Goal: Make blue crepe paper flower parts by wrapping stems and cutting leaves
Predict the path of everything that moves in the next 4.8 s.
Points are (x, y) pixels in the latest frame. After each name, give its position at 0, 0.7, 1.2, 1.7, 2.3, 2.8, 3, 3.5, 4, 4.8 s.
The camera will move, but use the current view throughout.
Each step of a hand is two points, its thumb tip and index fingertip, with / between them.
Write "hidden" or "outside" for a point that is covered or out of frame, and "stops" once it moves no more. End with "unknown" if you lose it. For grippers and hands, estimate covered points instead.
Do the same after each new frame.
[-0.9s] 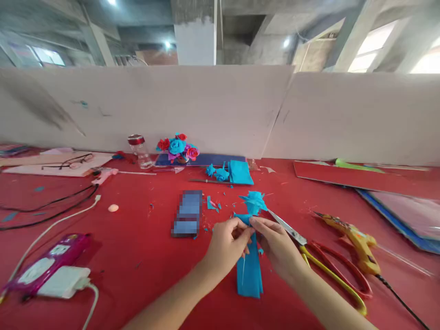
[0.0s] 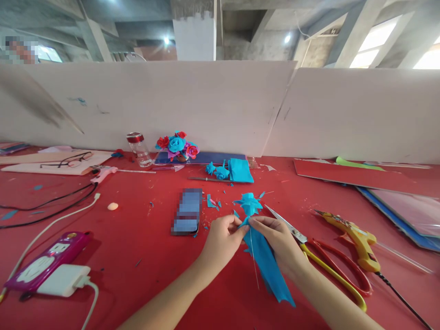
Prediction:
left hand: (250, 224)/(245, 233) (251, 228)/(246, 236) (253, 223)/(254, 236) (254, 225)/(253, 232) (256, 229)/(254, 232) (255, 229)/(254, 236) (252, 225)/(251, 229) (250, 226)/(250, 222) stops
right hand: (249, 217)/(246, 222) (250, 216)/(249, 223) (258, 213)/(255, 217) (256, 212)/(254, 219) (252, 215)/(251, 226) (249, 217)/(249, 226) (248, 217)/(249, 224) stops

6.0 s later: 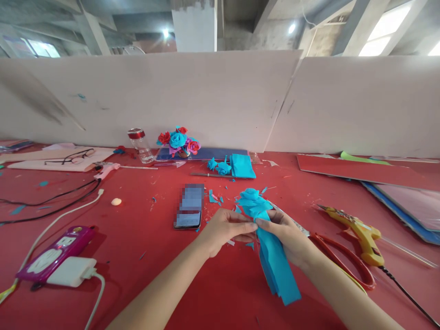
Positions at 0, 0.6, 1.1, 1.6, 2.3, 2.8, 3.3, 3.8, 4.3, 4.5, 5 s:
blue crepe paper strip: (275, 258) (272, 258) (267, 260) (270, 255) (271, 254) (270, 251) (266, 253) (266, 255) (262, 256) (260, 257) (269, 262)
left hand: (259, 225)/(262, 228) (254, 221)/(256, 221) (247, 221)/(252, 226) (253, 214)/(256, 214) (251, 213)/(254, 213) (252, 215)/(252, 216) (255, 219)/(252, 215) (254, 218)/(250, 219) (256, 220)/(250, 218) (251, 214)/(247, 217) (255, 222)/(247, 221)

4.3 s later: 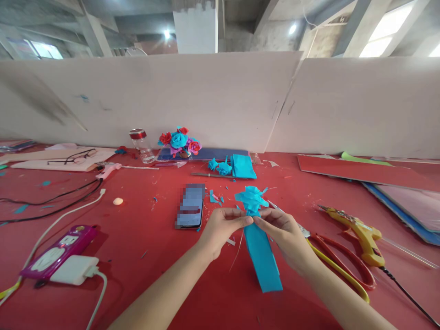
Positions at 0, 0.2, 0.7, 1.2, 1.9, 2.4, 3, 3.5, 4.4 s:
blue crepe paper strip: (262, 256) (261, 256) (269, 262) (266, 261) (267, 260) (267, 259) (269, 259) (265, 257) (264, 258)
left hand: (256, 220)/(250, 217) (251, 214)/(248, 217) (255, 222)/(247, 221) (259, 227)/(250, 226) (255, 221)/(254, 218) (253, 223)/(250, 220) (259, 229)/(258, 225) (251, 218)/(249, 221) (255, 222)/(252, 219)
right hand: (253, 217)/(254, 222) (249, 219)/(251, 223) (255, 216)/(254, 222) (251, 222)/(253, 223) (252, 220)/(251, 220) (254, 218)/(252, 218) (256, 216)/(257, 219) (244, 226)/(248, 235) (242, 235)/(250, 245)

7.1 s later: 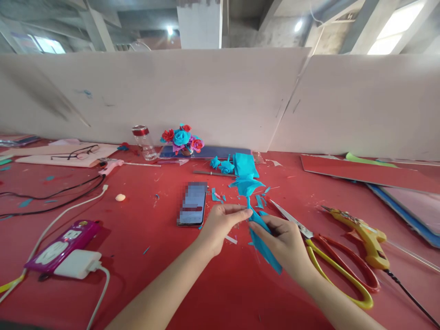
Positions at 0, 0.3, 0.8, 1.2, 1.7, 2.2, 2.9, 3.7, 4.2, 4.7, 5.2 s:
blue paper flower on a wire stem: (247, 189) (249, 189) (244, 189) (247, 187) (240, 188) (238, 186) (239, 186) (237, 183) (232, 187) (230, 182) (238, 180)
blue crepe paper strip: (263, 241) (266, 247) (255, 232) (265, 243) (255, 231) (256, 227) (254, 231) (264, 243) (251, 229) (254, 230) (262, 242)
left hand: (254, 210)/(253, 214) (256, 212)/(254, 224) (249, 208)/(249, 214) (252, 208)/(250, 219) (247, 206)/(246, 210) (247, 204)/(247, 207) (248, 204)/(245, 206) (248, 201)/(250, 209) (244, 202)/(243, 206) (244, 200)/(242, 203) (250, 206)/(253, 206)
right hand: (250, 221)/(256, 234) (254, 226)/(257, 235) (246, 227)/(251, 235) (254, 226)/(254, 231) (248, 226)/(251, 233) (249, 224)/(257, 235) (248, 226)/(256, 239) (249, 225)/(250, 229) (250, 228)/(244, 234) (242, 225)/(250, 240) (255, 231)/(252, 239)

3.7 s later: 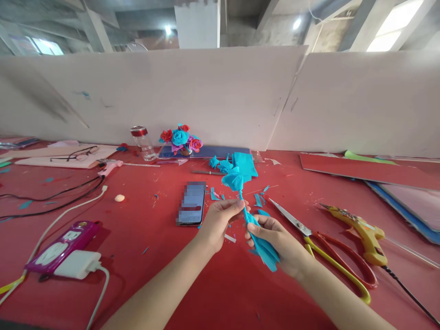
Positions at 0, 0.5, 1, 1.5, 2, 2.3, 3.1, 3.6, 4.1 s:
blue paper flower on a wire stem: (235, 182) (231, 186) (229, 182) (236, 179) (228, 182) (231, 180) (229, 183) (228, 180) (221, 182)
blue crepe paper strip: (262, 241) (250, 227) (252, 229) (259, 240) (252, 229) (258, 233) (253, 226) (252, 227) (248, 224)
left hand: (246, 200)/(249, 208) (242, 201)/(242, 205) (242, 199)/(241, 202) (247, 205)/(251, 205) (243, 201)/(240, 205) (243, 199)/(250, 201) (239, 196)/(245, 198) (240, 198)/(244, 201) (236, 196)/(238, 202)
right hand: (247, 224)/(249, 228) (248, 227)/(243, 232) (241, 224)/(249, 238) (252, 229)/(250, 238) (245, 226)/(245, 236) (251, 221)/(249, 231) (244, 220)/(252, 240) (244, 224)/(246, 242) (246, 223)/(242, 233)

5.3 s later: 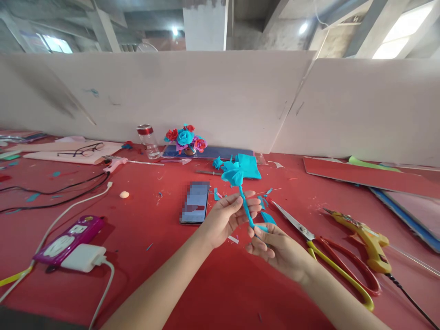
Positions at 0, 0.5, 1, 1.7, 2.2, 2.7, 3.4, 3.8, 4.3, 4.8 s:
blue paper flower on a wire stem: (235, 180) (234, 179) (237, 178) (236, 175) (237, 170) (245, 170) (252, 167) (243, 165) (232, 169) (238, 164)
blue crepe paper strip: (254, 226) (250, 227) (252, 226) (252, 229) (255, 218) (253, 217) (257, 212) (252, 209) (250, 207) (258, 216)
left hand: (245, 198)/(252, 193) (245, 197)/(247, 198) (247, 198)/(251, 197) (254, 208)/(253, 207) (256, 207)/(262, 207) (257, 210)/(260, 215) (261, 217)/(269, 216) (257, 213)/(263, 220) (258, 211)/(261, 218) (262, 217)/(269, 219)
right hand: (254, 228)/(251, 236) (244, 228)/(243, 244) (246, 226)/(250, 244) (253, 223)/(242, 235) (253, 223)/(252, 236) (248, 224)/(245, 236) (256, 222)/(256, 239) (253, 221)/(248, 235) (253, 225)/(249, 232) (258, 224)/(257, 245)

